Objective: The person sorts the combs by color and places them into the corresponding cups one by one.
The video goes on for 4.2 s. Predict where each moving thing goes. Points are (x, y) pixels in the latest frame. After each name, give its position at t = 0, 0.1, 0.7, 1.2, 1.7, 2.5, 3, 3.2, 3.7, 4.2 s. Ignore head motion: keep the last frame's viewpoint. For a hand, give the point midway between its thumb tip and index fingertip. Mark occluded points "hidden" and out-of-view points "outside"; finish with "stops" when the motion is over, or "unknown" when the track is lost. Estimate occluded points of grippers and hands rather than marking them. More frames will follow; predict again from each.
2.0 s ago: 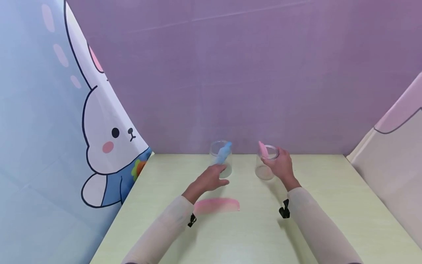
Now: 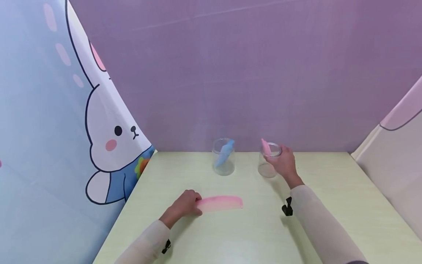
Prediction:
pink comb: (221, 202) (221, 202) (222, 195) (225, 183) (233, 171) (244, 158) (250, 156) (252, 155) (255, 149) (259, 146)
left hand: (199, 208) (199, 209) (202, 203) (207, 194) (216, 183) (227, 173) (231, 168) (234, 165) (239, 155) (251, 139)

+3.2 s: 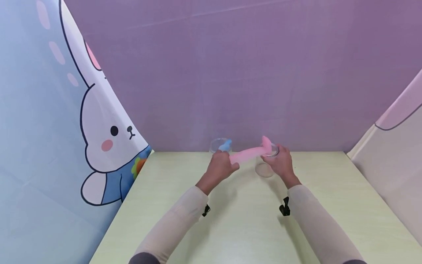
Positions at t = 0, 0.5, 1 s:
pink comb: (248, 155) (252, 149) (256, 146)
left hand: (231, 165) (236, 155) (248, 139)

